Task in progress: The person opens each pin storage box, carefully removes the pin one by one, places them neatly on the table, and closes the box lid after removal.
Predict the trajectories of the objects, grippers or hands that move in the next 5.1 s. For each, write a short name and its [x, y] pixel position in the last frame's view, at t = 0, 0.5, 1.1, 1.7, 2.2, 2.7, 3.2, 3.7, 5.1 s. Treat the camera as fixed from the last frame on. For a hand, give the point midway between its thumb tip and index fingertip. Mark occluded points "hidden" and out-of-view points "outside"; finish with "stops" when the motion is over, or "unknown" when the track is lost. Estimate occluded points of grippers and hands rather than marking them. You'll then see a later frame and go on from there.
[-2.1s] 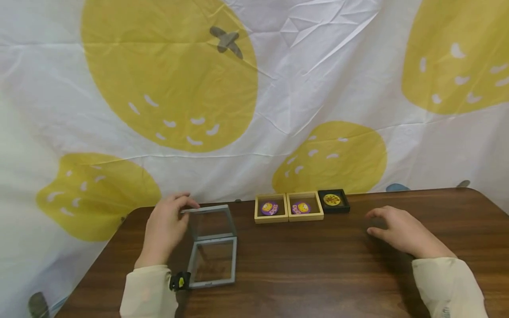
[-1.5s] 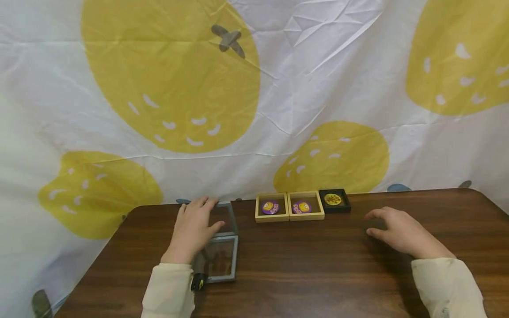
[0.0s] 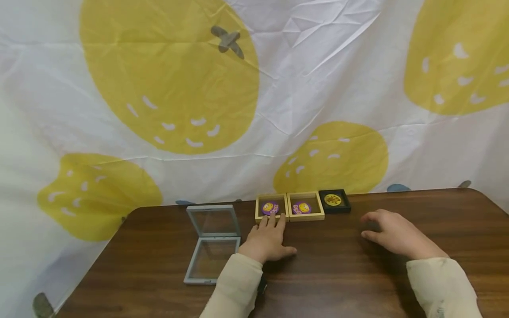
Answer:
light wooden pin box: [271, 208] [270, 220] [275, 243] [283, 261] [284, 262] [286, 266] [289, 263] [290, 263] [308, 255]
purple round pin: [270, 208] [269, 219] hidden hidden [289, 260] [290, 264] [292, 268] hidden [305, 254]
left hand: [284, 226] [281, 239] [281, 256] [295, 252] [292, 253] [288, 246] [290, 235] [294, 261] [302, 224]

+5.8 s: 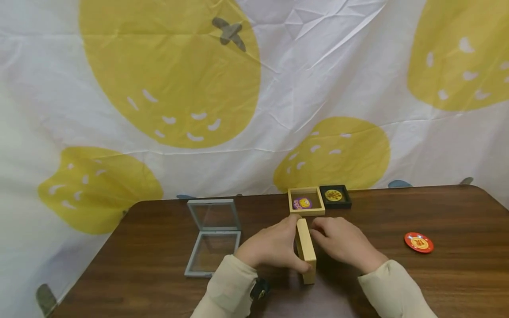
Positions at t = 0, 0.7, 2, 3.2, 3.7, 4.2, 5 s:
left hand: [299, 238] [297, 243] [301, 250] [300, 249] [302, 250] [301, 251] [305, 251]
right hand: [305, 228] [299, 231] [295, 237] [296, 238] [298, 238] [299, 241] [300, 243]

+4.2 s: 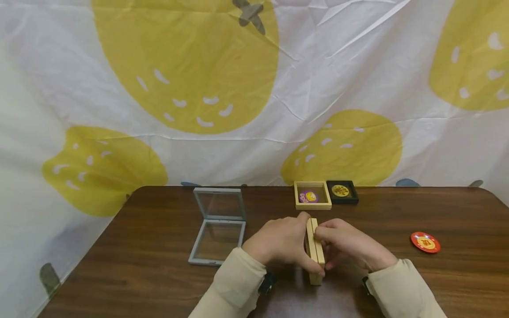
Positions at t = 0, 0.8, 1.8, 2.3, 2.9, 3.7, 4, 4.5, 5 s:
light wooden pin box: [315, 250] [320, 251] [323, 255] [325, 254] [335, 257] [338, 263] stops
purple round pin: hidden hidden hidden [325, 256] [324, 258] [324, 258] [326, 256] [329, 253] [338, 264]
right hand: [306, 235] [307, 237] [310, 227] [312, 228] [330, 235] [336, 242] [319, 248] [318, 251] [332, 258]

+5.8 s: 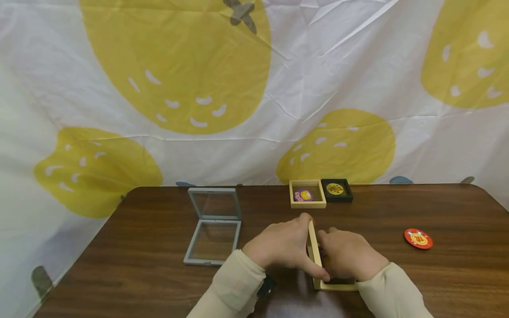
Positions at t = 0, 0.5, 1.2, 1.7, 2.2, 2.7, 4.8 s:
light wooden pin box: [326, 261] [332, 261] [332, 260] [332, 260] [332, 260] [332, 261] [287, 229]
purple round pin: [344, 246] [352, 235] [440, 222] [442, 232] [443, 241] hidden [447, 244]
left hand: [310, 246] [311, 245] [310, 245] [310, 244] [310, 245] [310, 245] [287, 258]
right hand: [312, 253] [339, 236] [415, 217] unknown

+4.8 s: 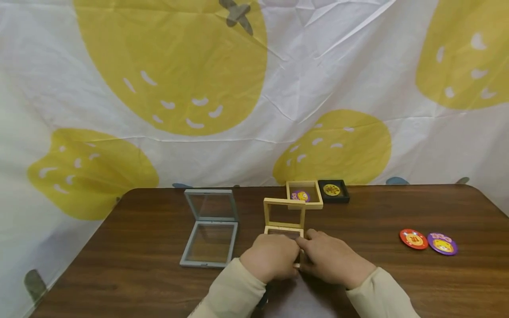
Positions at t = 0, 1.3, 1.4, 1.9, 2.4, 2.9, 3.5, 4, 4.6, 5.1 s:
light wooden pin box: [284, 230] [254, 224] stops
light wooden pin box: [305, 194] [305, 194] [305, 194] [305, 194] [305, 194] [305, 194] [304, 195] [304, 212] [316, 241] [319, 250]
left hand: [284, 260] [266, 244] [271, 249] [300, 290] [303, 293] [305, 294] [308, 294] [307, 289] [295, 271] [311, 278]
right hand: [293, 252] [296, 251] [296, 249] [304, 228] [307, 221] [299, 222] [298, 218] [303, 242] [317, 252] [319, 242]

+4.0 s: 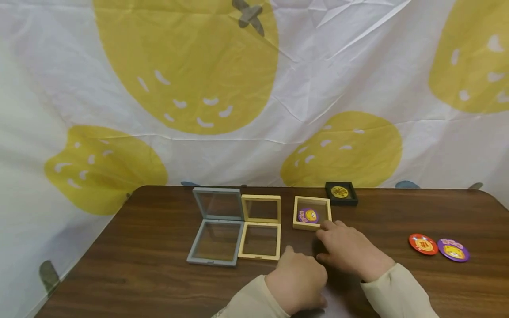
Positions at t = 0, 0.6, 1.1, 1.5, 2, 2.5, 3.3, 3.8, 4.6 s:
light wooden pin box: [312, 213] [323, 243] [327, 252] [327, 265] [327, 269] [337, 261] [334, 260] [337, 257] [338, 257]
left hand: [313, 290] [302, 272] [317, 280] [325, 269] [321, 256] [329, 244] stops
right hand: [310, 243] [324, 254] [326, 244] [323, 242] [323, 241] [336, 229] [334, 232] [326, 238] [322, 239]

